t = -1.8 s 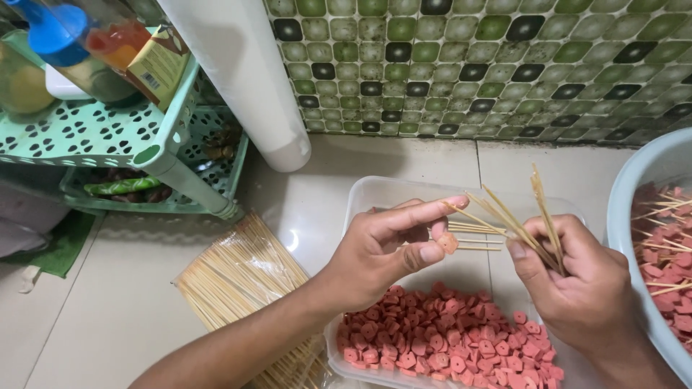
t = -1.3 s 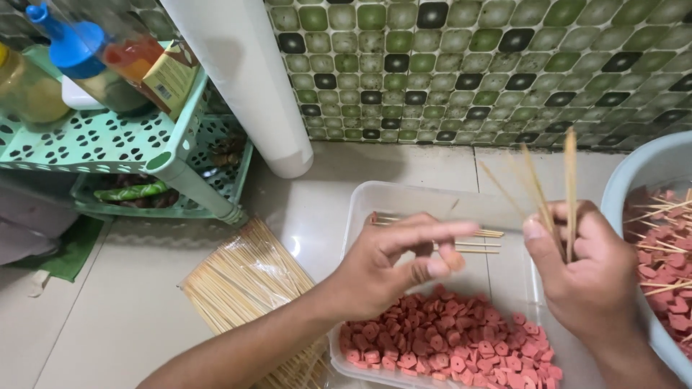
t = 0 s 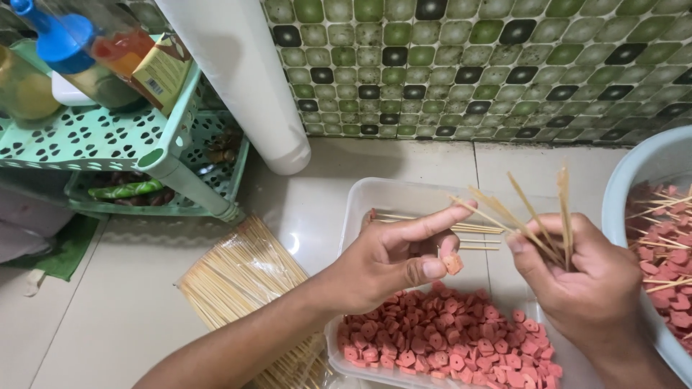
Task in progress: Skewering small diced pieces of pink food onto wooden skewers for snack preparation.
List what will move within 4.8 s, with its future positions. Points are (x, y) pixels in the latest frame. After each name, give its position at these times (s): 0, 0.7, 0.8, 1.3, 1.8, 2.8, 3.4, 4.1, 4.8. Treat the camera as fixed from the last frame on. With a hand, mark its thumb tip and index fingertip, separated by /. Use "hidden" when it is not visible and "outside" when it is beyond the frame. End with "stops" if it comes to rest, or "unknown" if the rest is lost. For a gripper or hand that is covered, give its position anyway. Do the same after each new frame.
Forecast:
bunch of wooden skewers: (541, 233) (534, 237) (537, 238) (557, 222) (534, 236) (513, 240) (514, 242) (450, 227) (402, 215)
pink sausage slice: (452, 263) (451, 269) (452, 272) (451, 269) (413, 207) (420, 209) (425, 216) (394, 231) hidden
left hand: (442, 267)/(468, 209) (440, 271)/(471, 211) (440, 273)/(470, 213) (440, 275)/(474, 223) (408, 215)/(424, 195) (411, 216)/(427, 201) (418, 224)/(435, 204) outside/(495, 353) (462, 388)/(457, 371)
right hand: (514, 246)/(528, 235) (510, 253)/(523, 237) (512, 250)/(527, 235) (528, 235)/(543, 225) (513, 254)/(524, 238) (497, 256)/(504, 250) (497, 259)/(503, 254) (472, 257)/(464, 247) (431, 233)/(423, 234)

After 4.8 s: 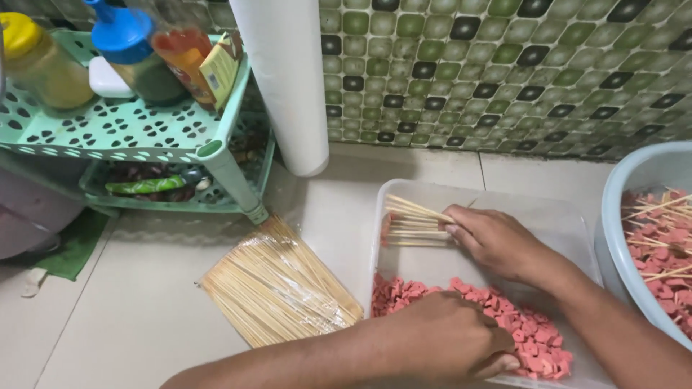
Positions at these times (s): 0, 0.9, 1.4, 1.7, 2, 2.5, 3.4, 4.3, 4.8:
bunch of wooden skewers: (427, 214) (447, 194) (476, 236) (472, 242) (472, 244) (470, 245) (485, 243) (520, 237) (518, 243)
left hand: (506, 360)/(494, 349) (492, 337)/(494, 328) (475, 322)/(487, 312) (466, 326)/(479, 325) (474, 341)/(473, 336) (467, 342)/(475, 338) (472, 347)/(481, 335) (456, 219)/(467, 196) (462, 220)/(469, 199)
right hand: (455, 231)/(446, 231) (469, 218)/(458, 211) (506, 263)/(486, 260) (501, 268)/(492, 263) (501, 268)/(494, 263) (502, 272)/(493, 263) (504, 270)/(492, 256) (520, 260)/(519, 242) (518, 267)/(517, 254)

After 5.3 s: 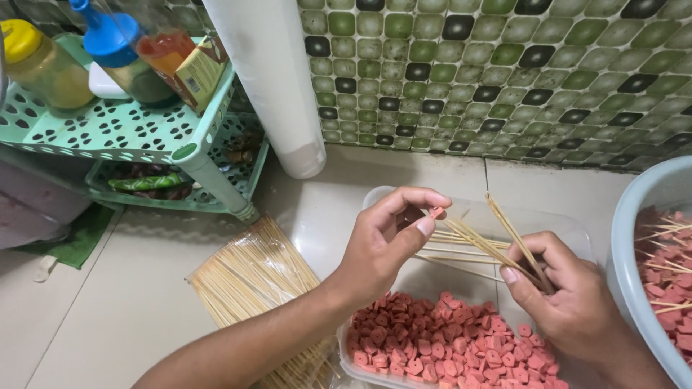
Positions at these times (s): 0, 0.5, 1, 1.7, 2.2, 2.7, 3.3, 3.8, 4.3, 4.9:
bunch of wooden skewers: (510, 252) (505, 245) (507, 242) (506, 241) (503, 240) (467, 250) (426, 218) (416, 223) (414, 219) (414, 211)
pink sausage slice: (436, 212) (437, 214) (440, 217) (446, 225) (442, 221) (418, 239) hidden hidden hidden hidden
left hand: (432, 227)/(447, 205) (432, 228)/(445, 207) (439, 236)/(449, 210) (443, 234)/(452, 200) (433, 222)/(433, 218) (462, 381)/(469, 365) outside/(476, 365) outside/(477, 360) (477, 384)/(469, 358) (477, 361)/(464, 342)
right hand: (508, 278)/(511, 265) (512, 273)/(504, 259) (511, 272)/(505, 260) (513, 272)/(506, 262) (512, 268)/(500, 259) (489, 272)/(486, 267) (456, 239)/(457, 231) (444, 237)/(447, 235) (444, 233)/(446, 229) (448, 231)/(449, 224)

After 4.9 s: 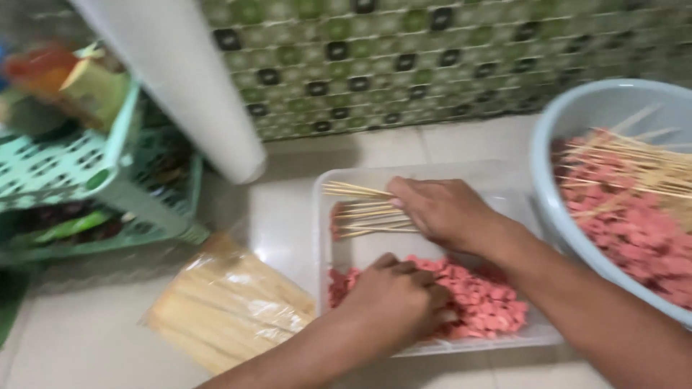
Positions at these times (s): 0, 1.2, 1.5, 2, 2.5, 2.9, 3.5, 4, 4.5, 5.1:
bunch of wooden skewers: (365, 192) (418, 239) (417, 241) (418, 243) (418, 244) (420, 244) (424, 242) (427, 236) (477, 211) (474, 218)
pink sausage slice: hidden hidden hidden hidden hidden hidden hidden hidden (407, 219) (398, 192)
left hand: (449, 316)/(435, 302) (431, 312)/(441, 299) (428, 316)/(439, 304) (438, 325)/(444, 308) (425, 319)/(442, 306) (432, 321)/(444, 308) (444, 313)/(445, 306) (480, 302)/(490, 291) (401, 223)/(411, 215) (390, 199)/(400, 182)
right hand: (400, 205)/(400, 198) (459, 259)/(453, 241) (458, 259)/(456, 247) (459, 259)/(454, 248) (459, 260)/(454, 249) (460, 261)/(452, 248) (460, 258)/(458, 250) (463, 256)/(448, 241) (481, 239)/(476, 221) (480, 246)/(475, 229)

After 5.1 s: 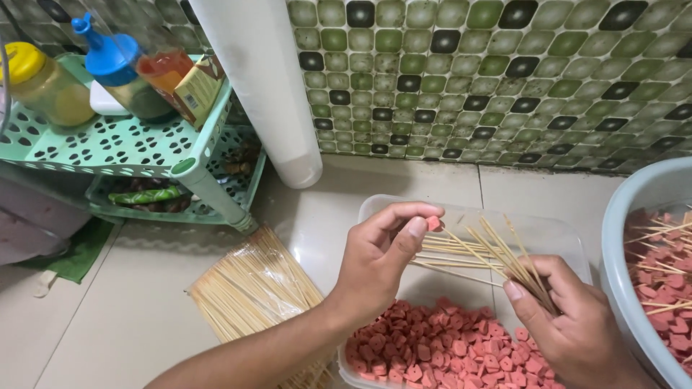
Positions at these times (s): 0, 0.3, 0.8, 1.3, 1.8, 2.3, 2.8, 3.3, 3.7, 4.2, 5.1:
bunch of wooden skewers: (514, 265) (513, 264) (513, 266) (513, 264) (510, 262) (503, 255) (478, 258) (425, 238) (407, 221) (404, 223) (415, 213)
pink sausage slice: (434, 224) (437, 225) (443, 230) (447, 234) (446, 239) (443, 235) (425, 246) (381, 241) hidden hidden hidden
left hand: (424, 229)/(438, 214) (427, 232)/(442, 215) (434, 238)/(449, 221) (434, 236)/(442, 215) (432, 236)/(436, 231) (472, 371)/(474, 357) (451, 367)/(455, 358) (456, 382)/(458, 378) outside/(447, 381) (464, 388)/(450, 372) (461, 376)/(450, 362)
right hand: (515, 296)/(512, 276) (512, 294)/(510, 276) (513, 296)/(510, 278) (512, 296)/(511, 278) (513, 293)/(509, 276) (514, 289)/(509, 269) (504, 290)/(492, 275) (460, 259)/(459, 249) (437, 242)/(428, 228) (435, 244)/(427, 227) (447, 240)/(433, 225)

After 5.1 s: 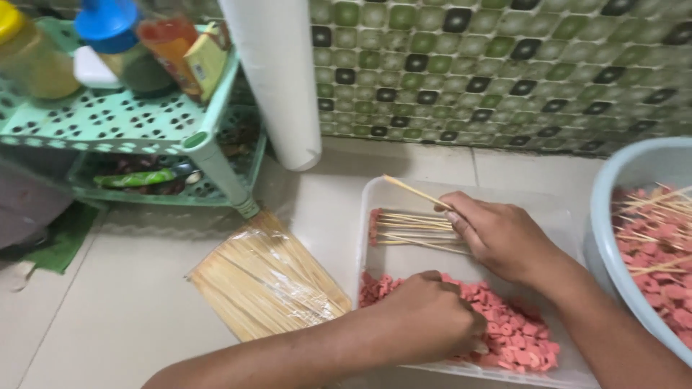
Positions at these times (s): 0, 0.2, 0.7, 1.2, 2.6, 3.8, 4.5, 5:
bunch of wooden skewers: (424, 196) (447, 209) (455, 235) (453, 242) (451, 247) (445, 231) (492, 226) (495, 225)
pink sausage slice: hidden hidden hidden hidden hidden (511, 285) (427, 176) (437, 181)
left hand: (472, 345)/(460, 334) (482, 333)/(458, 322) (457, 314)/(459, 302) (459, 319)/(469, 307) (453, 335)/(472, 341) (507, 296)/(514, 275) (425, 185)/(433, 167) (432, 190)/(441, 172)
right hand: (455, 220)/(440, 206) (484, 237)/(467, 221) (492, 258)/(471, 246) (493, 264)/(477, 251) (490, 267)/(477, 260) (495, 269)/(469, 246) (506, 253)/(501, 233) (504, 251)/(502, 238)

